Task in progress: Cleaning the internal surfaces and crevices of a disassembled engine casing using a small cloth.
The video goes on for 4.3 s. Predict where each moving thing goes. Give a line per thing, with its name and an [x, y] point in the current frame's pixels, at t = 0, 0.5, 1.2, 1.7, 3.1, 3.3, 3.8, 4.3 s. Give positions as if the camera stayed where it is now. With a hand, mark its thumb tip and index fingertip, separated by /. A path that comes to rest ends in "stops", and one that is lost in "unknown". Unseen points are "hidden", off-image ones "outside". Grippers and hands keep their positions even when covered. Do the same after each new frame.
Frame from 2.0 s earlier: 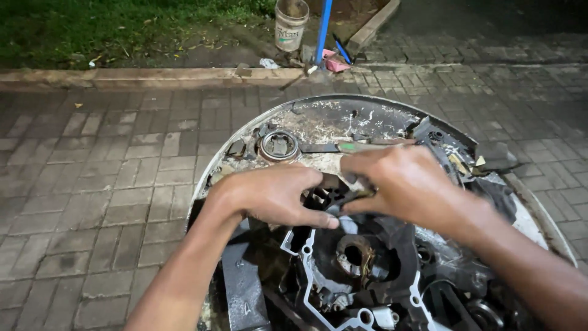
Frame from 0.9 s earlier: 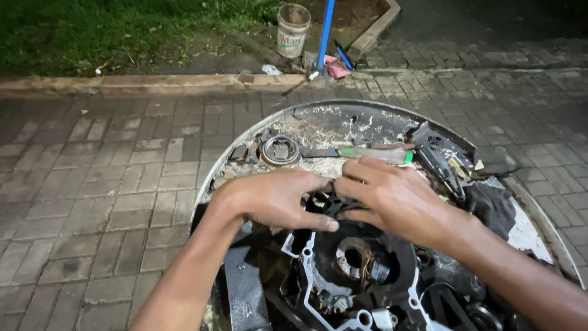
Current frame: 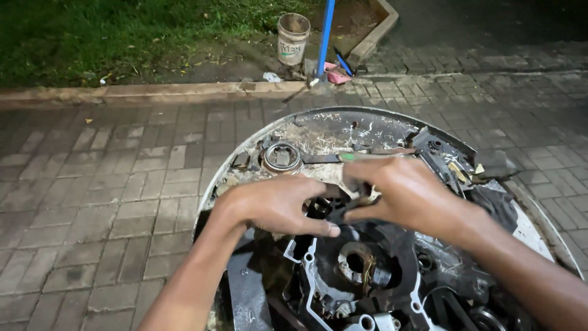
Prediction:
small dark cloth: [355, 203] [351, 209] [353, 188] [356, 201] hidden hidden hidden hidden
left hand: [336, 230]/[319, 210] [335, 231]/[334, 201] [334, 231]/[314, 210] [345, 223]/[345, 194] [337, 220]/[345, 206] [335, 217]/[339, 211] [338, 220]/[339, 204] [346, 213]/[348, 204]
right hand: [347, 222]/[346, 181] [349, 229]/[344, 187] [346, 217]/[342, 166] [347, 224]/[339, 181] [369, 241]/[354, 210] [360, 235]/[348, 210] [367, 242]/[352, 211] [371, 245]/[359, 217]

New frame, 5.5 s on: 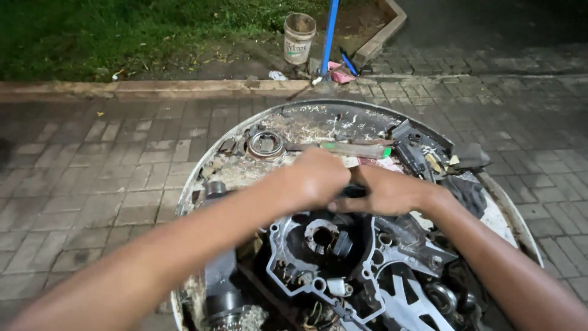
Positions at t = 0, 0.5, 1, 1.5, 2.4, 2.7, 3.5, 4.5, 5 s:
metal engine casing: [336, 245] [338, 252] [335, 249] [335, 249] [331, 241] stops
small dark cloth: hidden [323, 198] [315, 194] hidden hidden [347, 182] [323, 187] [314, 180] [317, 192]
left hand: [331, 211]/[330, 191] [326, 212]/[328, 193] [314, 201]/[313, 193] [302, 202]/[309, 194] [335, 207]/[323, 179] [299, 160]/[310, 157] [305, 160]/[306, 171] [294, 180]/[295, 187] [288, 182]/[283, 184]
right hand: [328, 213]/[326, 201] [325, 209]/[324, 192] [327, 212]/[328, 192] [328, 221]/[334, 208] [338, 194]/[329, 143] [332, 191]/[320, 159] [330, 187]/[317, 180] [320, 195]/[308, 169] [322, 198]/[305, 163]

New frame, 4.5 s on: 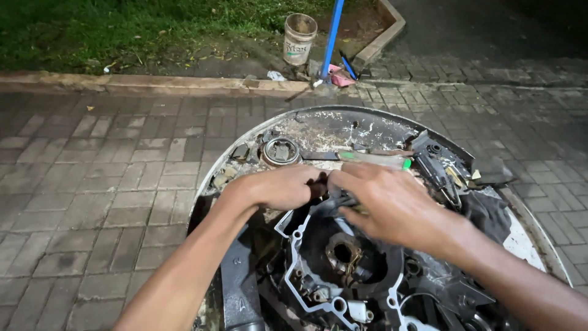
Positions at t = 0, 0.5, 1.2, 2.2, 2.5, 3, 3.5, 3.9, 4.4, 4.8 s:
small dark cloth: [340, 200] [343, 212] [335, 206] [334, 213] [331, 213] [338, 204] [333, 207] [337, 206] [332, 212] [339, 209]
left hand: [317, 198]/[316, 205] [310, 200]/[306, 203] [317, 196]/[323, 190] [294, 199]/[291, 206] [311, 197]/[305, 204] [321, 194]/[313, 206] [313, 193]/[306, 207] [316, 192]/[314, 204] [304, 196]/[301, 206] [304, 198]/[321, 186]
right hand: [346, 216]/[333, 187] [348, 218]/[330, 180] [338, 209]/[325, 167] [341, 222]/[301, 162] [338, 226]/[298, 165] [340, 221]/[307, 152] [340, 222]/[303, 167] [347, 212]/[314, 170] [342, 212]/[310, 169] [341, 220]/[303, 170]

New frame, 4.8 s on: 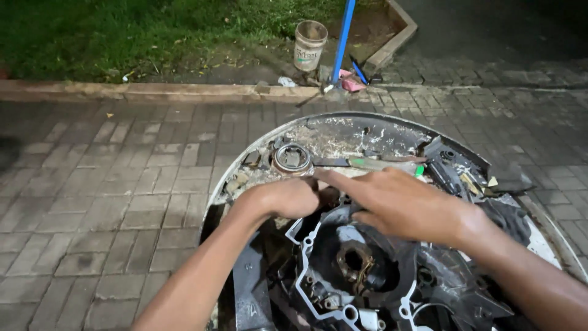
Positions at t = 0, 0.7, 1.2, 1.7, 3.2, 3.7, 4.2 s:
left hand: [317, 200]/[333, 188] [306, 199]/[307, 203] [304, 202]/[300, 206] [314, 193]/[307, 204] [318, 197]/[315, 206] [326, 193]/[323, 209] [323, 198]/[319, 214]
right hand: [354, 223]/[316, 172] [351, 221]/[322, 168] [354, 219]/[318, 171] [353, 214]/[317, 170] [354, 214]/[312, 167] [357, 221]/[310, 171] [362, 208]/[318, 168]

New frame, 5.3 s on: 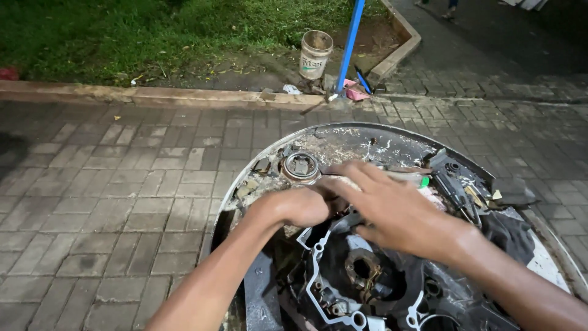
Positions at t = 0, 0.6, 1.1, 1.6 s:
left hand: [339, 205]/[335, 223] [328, 212]/[332, 227] [343, 207]/[337, 213] [343, 208]/[334, 214]

